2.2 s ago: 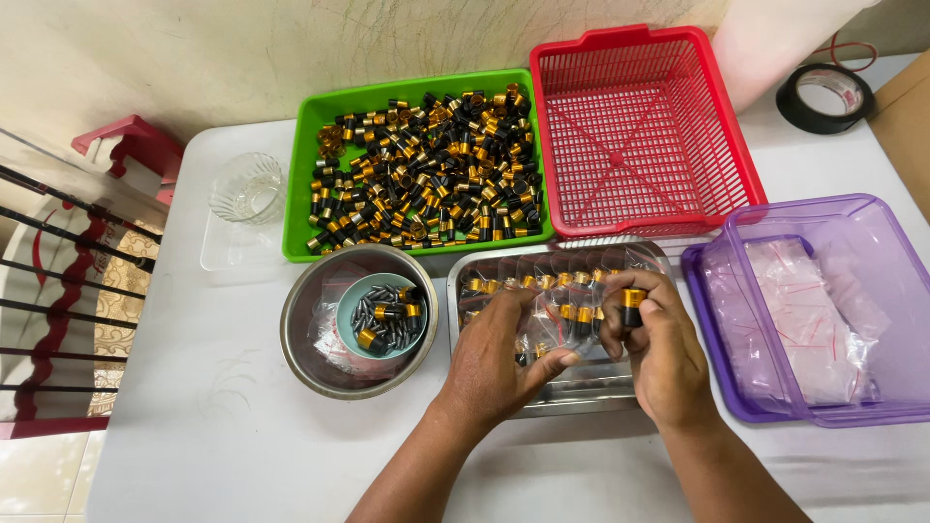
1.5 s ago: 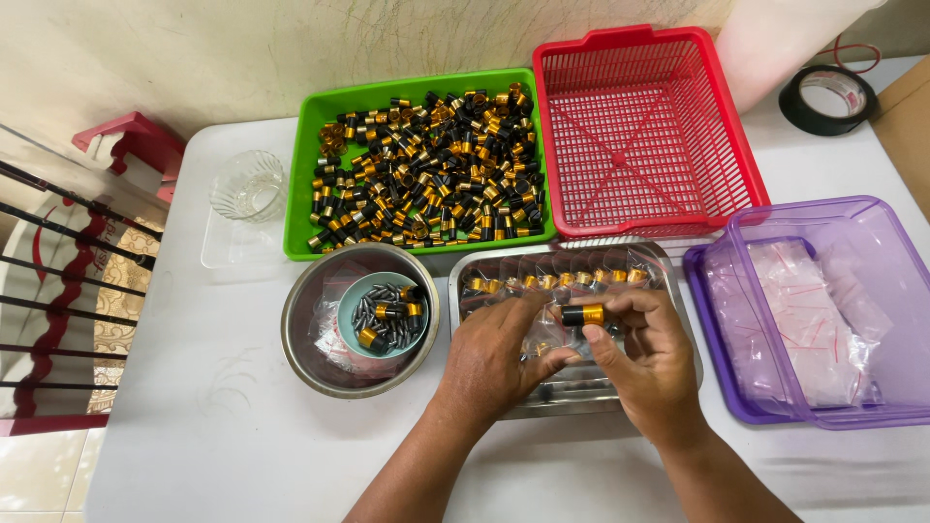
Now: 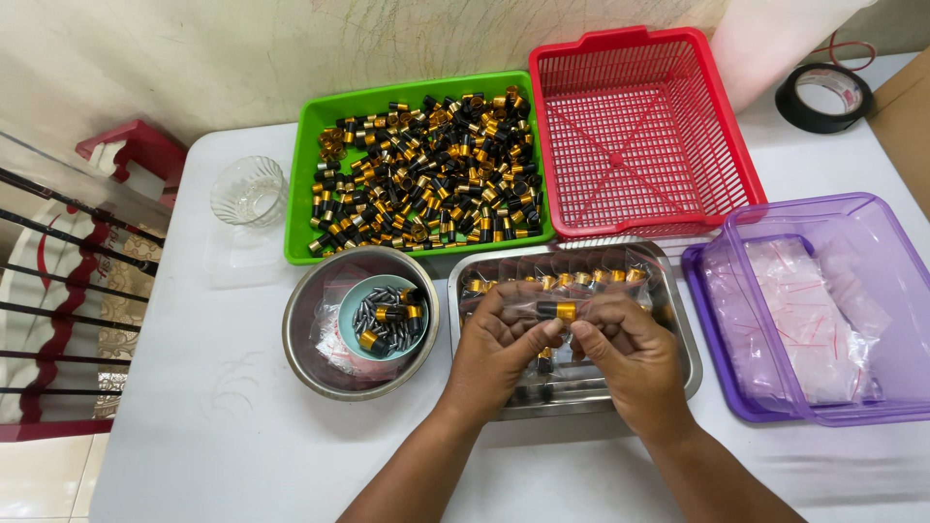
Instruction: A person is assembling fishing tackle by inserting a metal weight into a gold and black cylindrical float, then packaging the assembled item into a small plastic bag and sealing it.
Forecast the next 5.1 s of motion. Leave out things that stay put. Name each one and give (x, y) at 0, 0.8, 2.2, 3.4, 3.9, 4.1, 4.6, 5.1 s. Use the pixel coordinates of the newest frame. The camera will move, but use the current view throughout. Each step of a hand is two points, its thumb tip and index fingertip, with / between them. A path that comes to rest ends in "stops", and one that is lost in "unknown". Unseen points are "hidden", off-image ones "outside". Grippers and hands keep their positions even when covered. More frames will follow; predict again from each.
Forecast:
gold and black cylindrical float: (557, 311) (557, 307) (549, 318) hidden hidden hidden (556, 350) (564, 363)
small clear zip bag: (557, 307) (560, 298) (565, 312) (561, 337) (566, 346) (566, 347) (561, 345) (566, 356)
left hand: (558, 335)/(544, 301) (557, 325)/(553, 299) (557, 335)/(555, 314) (560, 339)/(557, 338) (568, 347)/(566, 345) (568, 348)/(564, 347) (554, 339)/(553, 343) (566, 350)/(558, 357)
right hand: (579, 339)/(580, 339) (599, 323)/(582, 323) (580, 339)/(569, 335) (572, 348)/(579, 328) (575, 350)/(573, 351) (573, 351)/(573, 355) (573, 349)/(576, 356) (576, 355)/(577, 362)

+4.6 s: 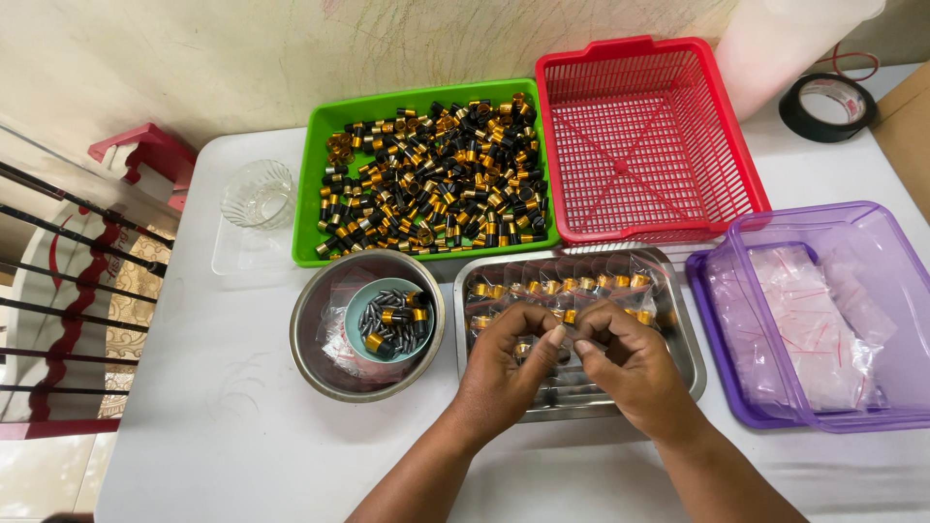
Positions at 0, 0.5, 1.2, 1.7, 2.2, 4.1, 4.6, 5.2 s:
gold and black cylindrical float: (561, 353) (569, 366) (563, 371) (553, 362) (561, 358) (609, 306) (586, 345) (595, 332)
small clear zip bag: (567, 347) (571, 358) (566, 359) (558, 353) (566, 350) (616, 292) (589, 331) (581, 339)
right hand: (578, 352)/(581, 359) (581, 357)/(582, 365) (588, 362)/(586, 363) (590, 360)/(586, 362) (596, 352)/(592, 354) (646, 287)/(635, 284) (582, 341)/(592, 313) (573, 348)/(582, 343)

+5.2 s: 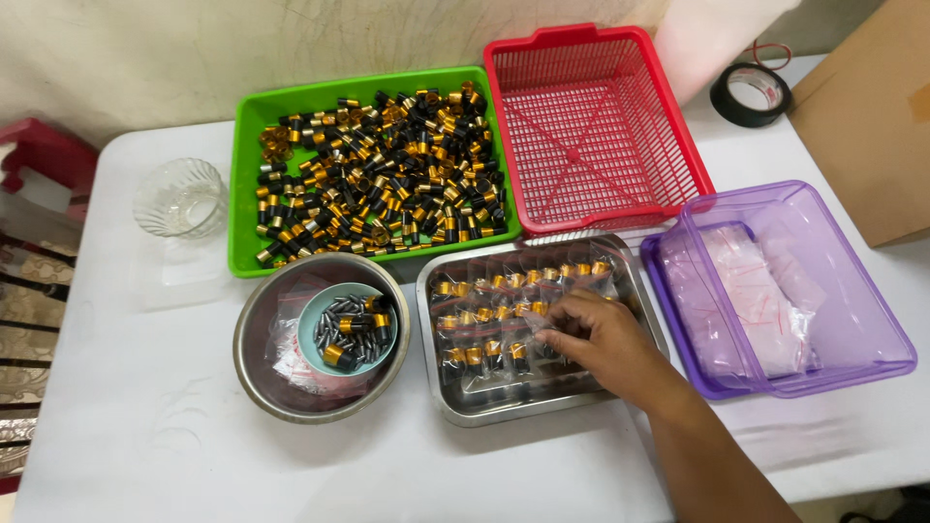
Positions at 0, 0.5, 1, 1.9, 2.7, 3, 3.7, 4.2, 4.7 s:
gold and black cylindrical float: (560, 326) (568, 314) (560, 325) (546, 344) hidden hidden (533, 352) stops
small clear zip bag: (546, 334) (570, 298) (537, 337) (546, 335) hidden hidden (531, 346) stops
left hand: outside/(477, 521) (509, 387)/(505, 353) (514, 384)/(503, 346) (512, 384)/(501, 351) (512, 380)/(505, 348) (510, 378)/(506, 348) (511, 374)/(511, 359) (503, 373)/(504, 354) (492, 338)/(485, 350)
right hand: (539, 344)/(547, 338) (580, 305)/(578, 307) (535, 349)/(532, 330) (566, 336)/(557, 325) (535, 357)/(535, 350) (537, 350)/(535, 345) (548, 380)/(531, 341) (541, 374)/(530, 347) (539, 379)/(534, 351)

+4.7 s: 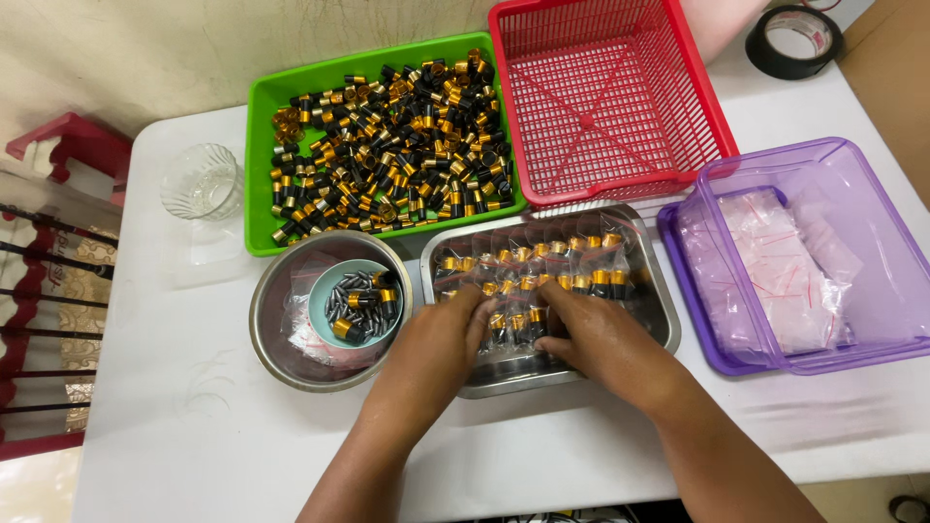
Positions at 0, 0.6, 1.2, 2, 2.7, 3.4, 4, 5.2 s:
left hand: (493, 313)/(488, 325) (521, 356)/(528, 354) (521, 357)/(526, 356) (541, 366)/(534, 360) (516, 358)/(518, 331) (518, 349)/(517, 317) (517, 352)/(514, 329) (530, 329)/(523, 322)
right hand: (546, 353)/(541, 325) (545, 343)/(530, 322) (547, 341)/(532, 325) (520, 305)/(521, 306) (524, 301)/(524, 297) (544, 347)/(531, 321) (545, 338)/(537, 316) (531, 312)/(544, 325)

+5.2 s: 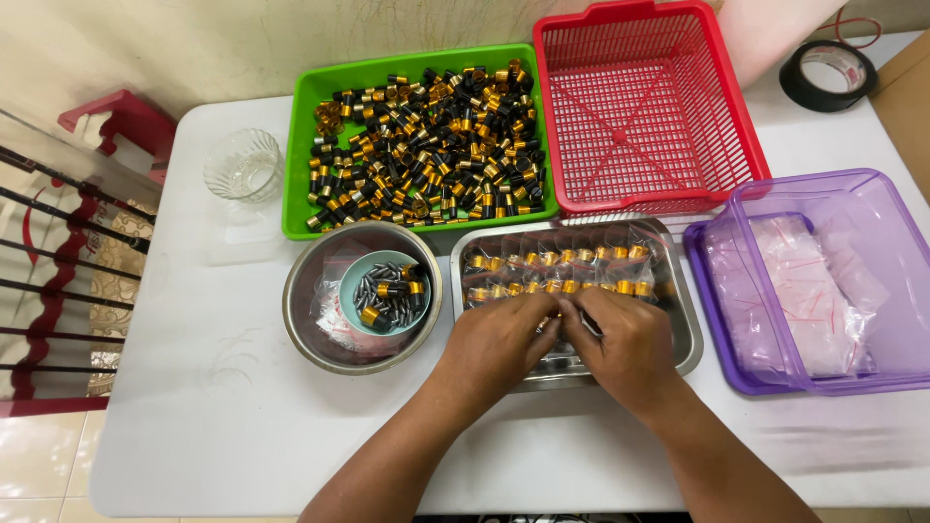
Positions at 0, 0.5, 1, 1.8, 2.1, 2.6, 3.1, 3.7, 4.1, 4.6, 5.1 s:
small clear zip bag: hidden hidden hidden (309, 215) (299, 219) (527, 311) (534, 326) (567, 296) (560, 291) (549, 292) (565, 302)
gold and black cylindrical float: (391, 289) (391, 289) (391, 289) (391, 289) (391, 289) (391, 289) (391, 289) (392, 290) (387, 284) (465, 276) (515, 310)
left hand: (559, 329)/(553, 322) (326, 254)/(318, 249) (354, 264)/(335, 239) (289, 223)/(278, 224) (288, 223)/(255, 207) (504, 315)/(502, 304) (526, 327)/(525, 312) (391, 317)/(392, 284) (394, 305)/(393, 284) (475, 301)/(466, 277) (524, 329)/(522, 306)
right hand: (561, 313)/(571, 327) (562, 315)/(569, 327) (567, 313)/(569, 323) (573, 308)/(573, 317) (569, 309)/(572, 317) (580, 309)/(572, 305) (548, 326)/(540, 322) (587, 302)/(579, 294) (582, 301)/(571, 296) (559, 301)/(564, 282) (581, 298)/(584, 280)

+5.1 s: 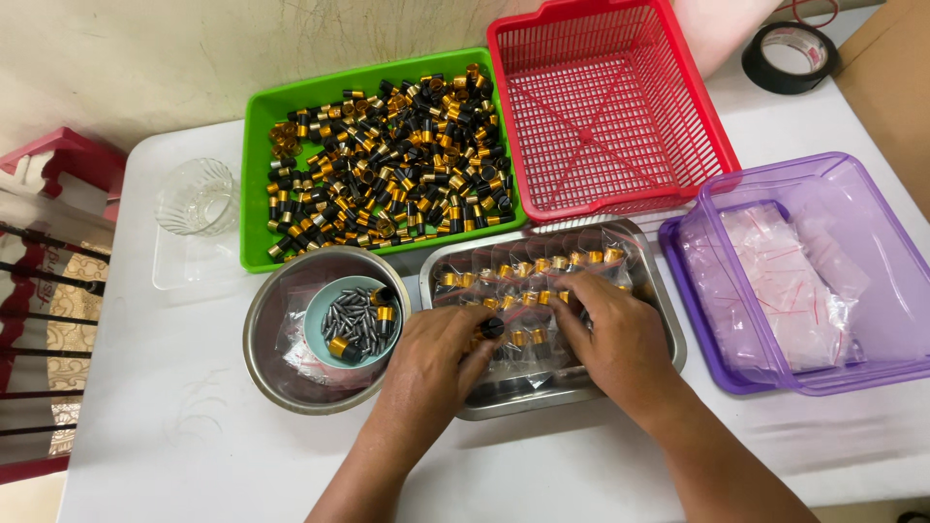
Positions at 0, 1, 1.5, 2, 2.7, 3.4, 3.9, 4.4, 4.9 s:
small clear zip bag: (539, 317) (541, 333) (543, 335) (538, 344) (538, 342) (536, 353) stops
gold and black cylindrical float: (488, 328) (515, 332) (508, 325) (514, 336) (515, 342) (517, 353) stops
left hand: (497, 350)/(493, 326) (519, 354)/(523, 322) (512, 354)/(506, 318) (517, 359)/(508, 331) (510, 360)/(508, 345) (506, 352)/(510, 356) (503, 350)/(507, 360) (512, 363)/(512, 353) (507, 362)/(507, 352)
right hand: (555, 311)/(556, 293) (553, 322)/(532, 317) (528, 357)/(515, 315) (515, 362)/(520, 328) (526, 364)/(513, 338) (521, 381)/(519, 358) (518, 380)/(516, 358) (525, 369)/(524, 348) (522, 375)/(524, 358)

